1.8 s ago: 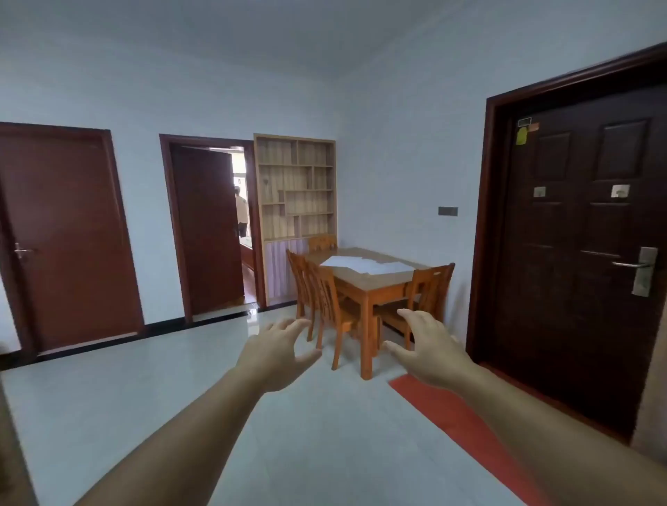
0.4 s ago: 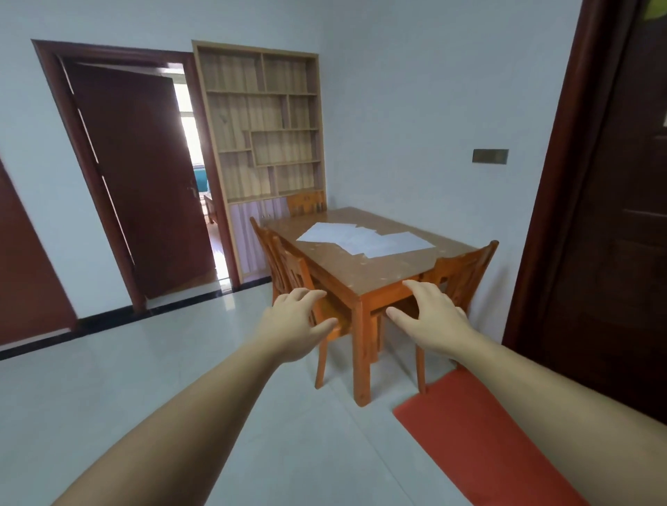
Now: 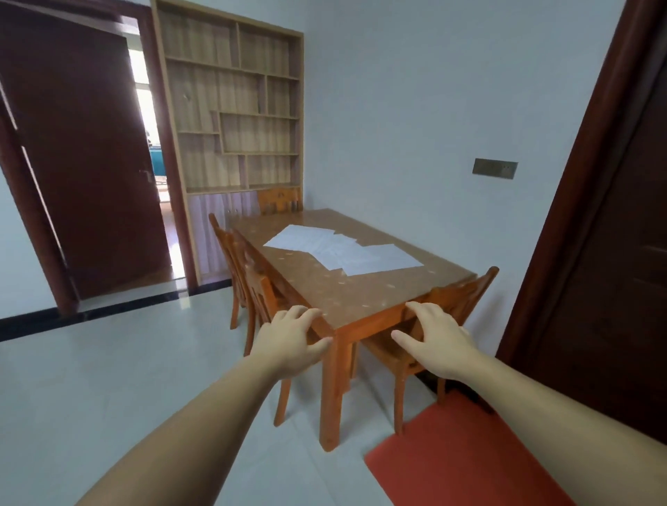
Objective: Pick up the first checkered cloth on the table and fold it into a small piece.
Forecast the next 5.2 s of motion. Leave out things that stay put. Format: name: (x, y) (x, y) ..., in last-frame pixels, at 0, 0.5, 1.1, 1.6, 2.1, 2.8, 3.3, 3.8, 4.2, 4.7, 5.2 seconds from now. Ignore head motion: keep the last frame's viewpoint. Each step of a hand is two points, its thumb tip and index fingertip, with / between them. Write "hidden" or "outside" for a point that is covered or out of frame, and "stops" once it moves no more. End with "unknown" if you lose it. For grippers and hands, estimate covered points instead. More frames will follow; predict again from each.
white checkered cloth: (375, 259) (375, 259) (375, 259) (375, 259) (375, 259) (375, 259) (369, 258) (375, 255) (388, 242) (401, 233) (391, 236)
left hand: (335, 332)/(322, 305) (355, 265)/(346, 251) (376, 240)/(365, 234) (368, 241)/(361, 238) (357, 254)/(350, 251) (357, 261)/(351, 259) (354, 259)/(354, 262) (368, 252)/(365, 256) (378, 240)/(376, 240) (396, 225)/(393, 225) (385, 214)/(385, 218)
right hand: (392, 326)/(406, 296) (397, 255)/(408, 242) (403, 234)/(408, 228) (393, 237)/(398, 233) (375, 250)/(380, 248) (368, 261)/(371, 253) (370, 259)/(371, 262) (377, 254)/(376, 254) (392, 234)/(395, 237) (409, 215)/(408, 218) (396, 217)/(401, 215)

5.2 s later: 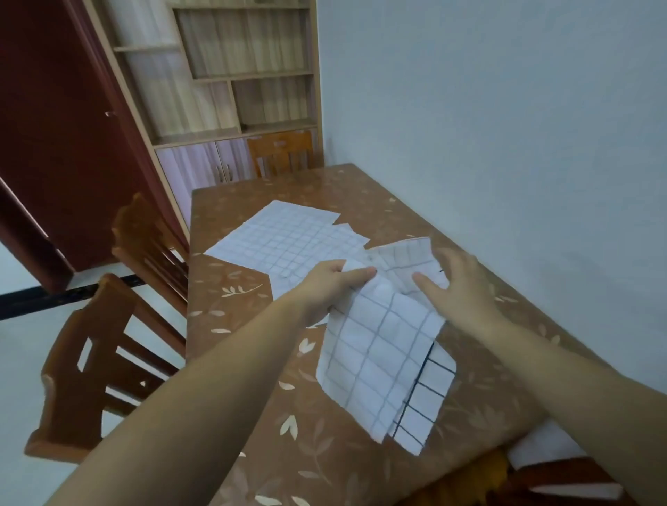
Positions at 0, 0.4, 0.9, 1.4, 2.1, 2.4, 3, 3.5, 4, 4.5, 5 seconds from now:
white checkered cloth: (388, 334) (372, 341) (369, 322) (377, 305) (370, 306) (372, 304) (394, 296) (407, 311) (392, 288) (401, 275) (416, 286)
left hand: (373, 273)/(373, 281) (352, 278)/(353, 289) (340, 274)/(341, 281) (342, 255)/(343, 266) (331, 245)/(335, 265) (327, 248)/(335, 261) (352, 262)/(364, 257) (375, 273)/(377, 284) (351, 228)/(354, 244) (358, 256)/(348, 231) (408, 217)/(393, 249)
right hand: (411, 276)/(433, 258) (406, 277)/(390, 292) (394, 282)/(391, 284) (410, 252)/(405, 264) (403, 258)/(403, 259) (412, 240)/(404, 256) (437, 212)/(439, 242) (454, 218)/(452, 240) (410, 272)/(402, 269) (441, 208)/(435, 215) (494, 168)/(459, 188)

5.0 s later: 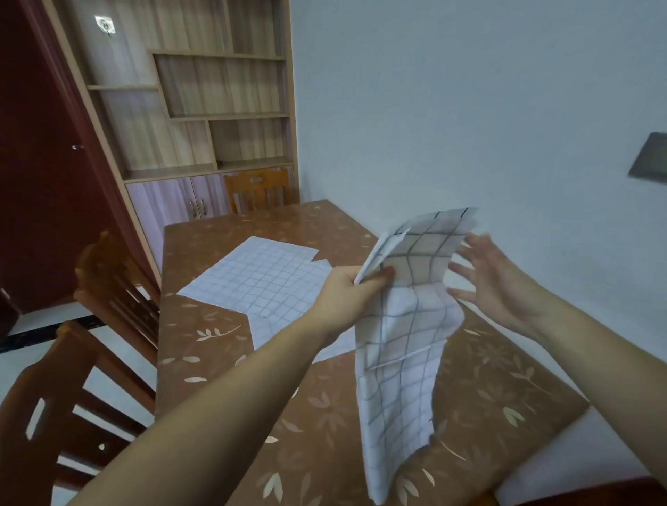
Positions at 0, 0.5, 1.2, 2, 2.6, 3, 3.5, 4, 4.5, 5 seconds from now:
white checkered cloth: (404, 332) (387, 344) (390, 313) (393, 337) (386, 362) (387, 350) (358, 354) (365, 373) (383, 359) (412, 324)
left hand: (395, 267)/(381, 295) (360, 246)/(357, 260) (341, 223)/(352, 251) (354, 265)/(359, 286) (351, 307)/(356, 312) (346, 309)/(341, 286) (362, 296)/(358, 299) (354, 265)/(352, 294) (378, 299)/(379, 310) (348, 296)/(341, 311)
right hand: (473, 227)/(439, 237) (428, 260)/(424, 259) (441, 224)/(434, 233) (428, 266)/(421, 273) (420, 308)/(418, 295) (423, 294)/(435, 263) (403, 333)/(398, 319) (370, 286)/(386, 309) (381, 270)/(383, 285) (455, 236)/(459, 265)

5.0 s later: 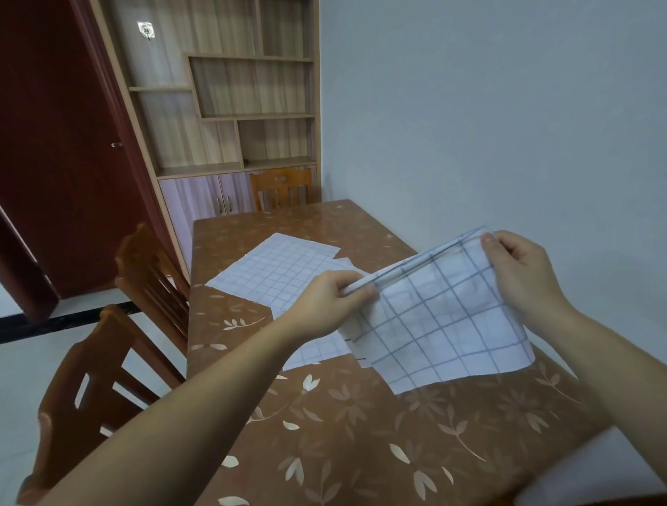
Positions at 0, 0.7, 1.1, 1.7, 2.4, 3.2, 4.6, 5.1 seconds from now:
white checkered cloth: (440, 318) (389, 327) (400, 313) (420, 303) (435, 312) (442, 304) (438, 296) (463, 308)
left hand: (377, 289)/(370, 303) (386, 263)/(385, 270) (383, 291)/(372, 288) (378, 247)/(388, 255) (382, 239)/(393, 242) (396, 272)/(407, 248) (403, 255)/(409, 240) (426, 261)/(427, 266)
right hand: (486, 234)/(489, 263) (401, 292)/(403, 267) (415, 270)/(415, 261) (458, 239)/(445, 262) (465, 235)/(460, 247) (487, 232)/(486, 241) (493, 260)/(487, 259) (501, 246)/(498, 253)

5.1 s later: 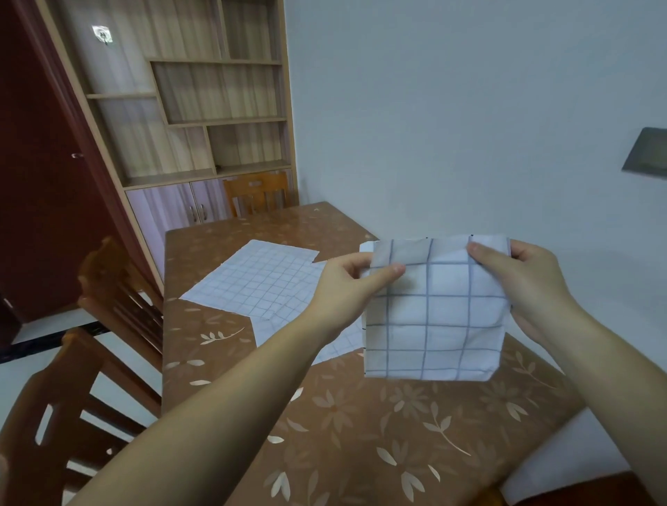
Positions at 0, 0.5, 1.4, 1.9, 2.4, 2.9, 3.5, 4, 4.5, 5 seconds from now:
white checkered cloth: (436, 309) (428, 310) (455, 307) (423, 320) (432, 303) (432, 307) (438, 320) (427, 277) (438, 298) (438, 317)
left hand: (397, 264)/(398, 269) (382, 243)/(382, 266) (405, 284)/(410, 293) (386, 271)/(389, 268) (380, 282)/(393, 274) (384, 292)/(393, 295) (389, 248)/(389, 246) (412, 292)/(419, 297) (420, 330)/(437, 319) (399, 291)/(416, 285)
right hand: (468, 245)/(466, 252) (481, 239)/(477, 243) (517, 205)/(503, 207) (458, 301)/(449, 300) (478, 300)/(459, 296) (490, 292)/(476, 303) (435, 294)/(435, 308) (441, 312)/(440, 311) (458, 295)/(449, 309) (477, 300)/(464, 305)

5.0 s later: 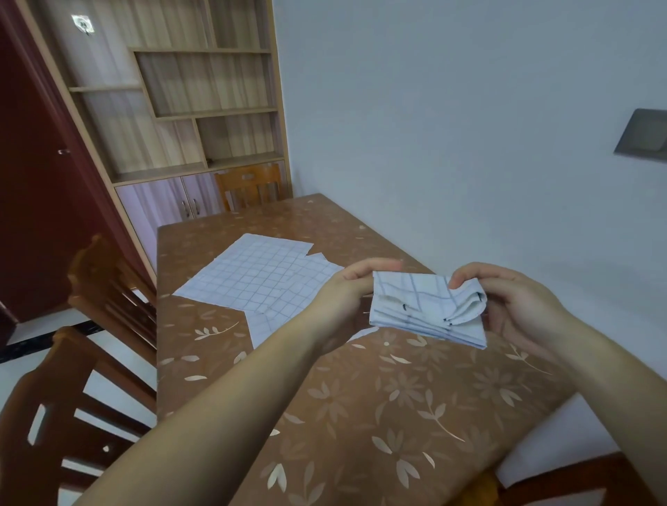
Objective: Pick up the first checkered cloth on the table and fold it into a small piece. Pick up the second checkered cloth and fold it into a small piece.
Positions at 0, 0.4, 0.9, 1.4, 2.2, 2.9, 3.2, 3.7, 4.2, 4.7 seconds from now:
white checkered cloth: (427, 306) (419, 292) (410, 287) (409, 283) (401, 341) (379, 320) (409, 359) (454, 437) (453, 427) (450, 461)
left hand: (388, 281)/(404, 274) (395, 284)/(403, 282) (378, 277)/(386, 277) (388, 285)/(391, 277) (396, 305)/(381, 327) (367, 315)/(367, 333) (402, 389)/(406, 387) (454, 470)/(453, 477) (441, 454)/(440, 456) (320, 417)/(313, 398)
right hand: (467, 288)/(453, 293) (461, 268)/(442, 267) (434, 307)/(423, 303) (436, 309)/(438, 320) (408, 298)/(406, 303) (389, 346)/(384, 341) (433, 382)/(430, 379) (490, 460)/(479, 460) (481, 433)/(476, 425) (390, 420)/(384, 401)

